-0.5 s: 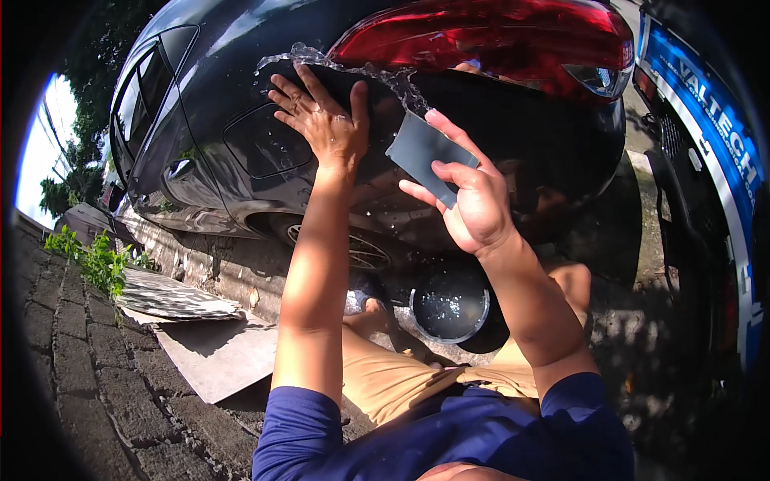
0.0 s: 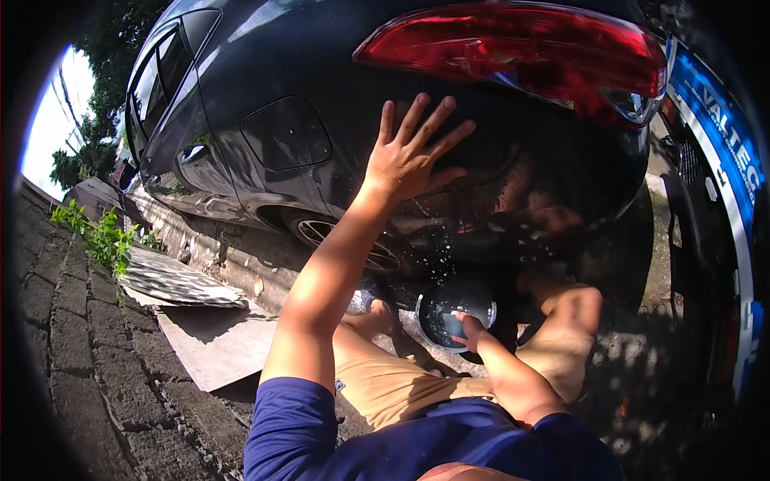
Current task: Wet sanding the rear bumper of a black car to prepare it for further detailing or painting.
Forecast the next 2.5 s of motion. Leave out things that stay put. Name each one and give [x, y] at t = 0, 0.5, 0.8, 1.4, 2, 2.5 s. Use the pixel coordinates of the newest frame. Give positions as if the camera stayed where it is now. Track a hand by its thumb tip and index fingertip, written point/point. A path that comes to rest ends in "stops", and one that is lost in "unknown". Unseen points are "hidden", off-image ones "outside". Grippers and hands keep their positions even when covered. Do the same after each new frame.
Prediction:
dark gray sandpaper sheet: [454, 325] [471, 125] [448, 121] [368, 101] [381, 107] [434, 177]
left hand: [459, 168]/[471, 121] [396, 208]/[366, 181] [399, 224]/[363, 201] [398, 227]/[355, 205] [398, 227]/[352, 207] unknown
right hand: [457, 313]/[454, 312] [480, 172]/[451, 129] [464, 165]/[429, 126] [389, 145]/[353, 106] [403, 157]/[365, 121] [453, 205]/[410, 186]

